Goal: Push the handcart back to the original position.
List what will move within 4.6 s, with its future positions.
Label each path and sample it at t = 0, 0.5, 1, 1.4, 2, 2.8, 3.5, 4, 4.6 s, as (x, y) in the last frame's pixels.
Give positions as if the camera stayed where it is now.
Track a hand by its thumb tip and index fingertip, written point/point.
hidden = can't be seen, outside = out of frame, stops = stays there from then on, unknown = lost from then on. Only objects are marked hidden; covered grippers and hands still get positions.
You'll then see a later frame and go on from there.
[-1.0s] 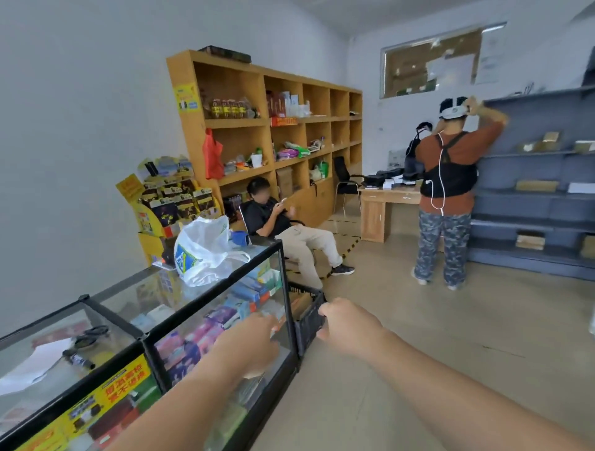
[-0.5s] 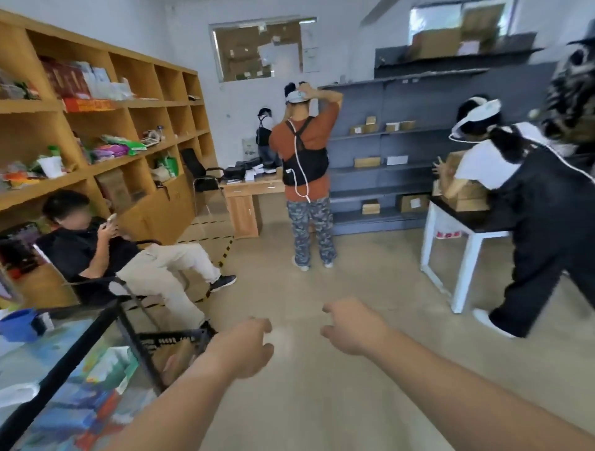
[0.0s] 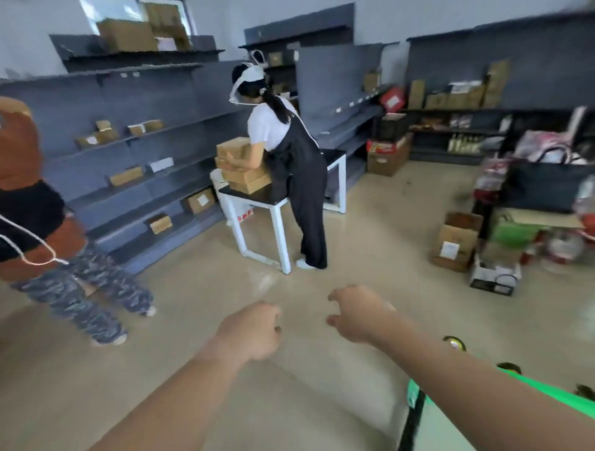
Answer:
green platform handcart: (525, 389) (525, 389) (525, 389) (525, 389) (493, 399) (488, 450) outside (489, 446) (484, 405)
left hand: (279, 326)/(276, 321) (370, 281)/(374, 276) (438, 347)/(440, 349) (426, 380)/(432, 390) (411, 420)/(425, 430) outside outside outside (375, 417)/(385, 424)
right hand: (325, 317)/(329, 297) (401, 283)/(411, 276) (471, 389)/(489, 398) (418, 437)/outside outside outside outside outside (373, 427)/(378, 430)

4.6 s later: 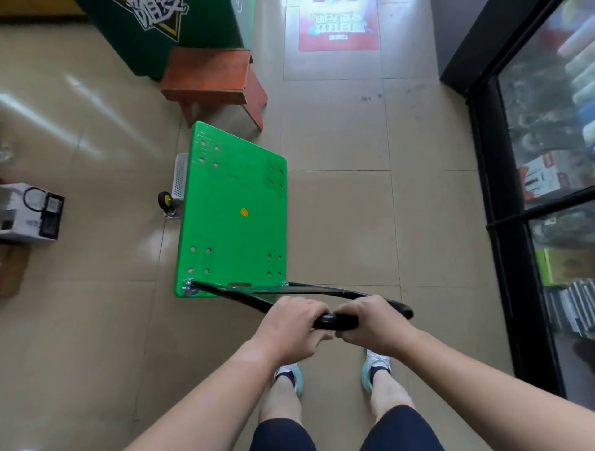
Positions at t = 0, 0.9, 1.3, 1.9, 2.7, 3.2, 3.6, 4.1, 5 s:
green platform handcart: (237, 214) (204, 233) (223, 281) (182, 307) (191, 276) (192, 228) (190, 188) (180, 187) (171, 251)
left hand: (331, 332)/(327, 315) (209, 342)/(215, 326) (197, 401)/(209, 375) (71, 443)/(109, 428) (102, 415)/(136, 381) (103, 325)/(136, 309) (117, 248)/(135, 234) (121, 252)/(133, 239) (103, 400)/(120, 373)
right hand: (342, 332)/(337, 323) (294, 346)/(307, 339) (289, 393)/(309, 380) (161, 439)/(196, 423) (230, 398)/(220, 381) (210, 309)/(211, 295) (210, 233)/(210, 224) (205, 238)/(210, 230) (212, 390)/(205, 371)

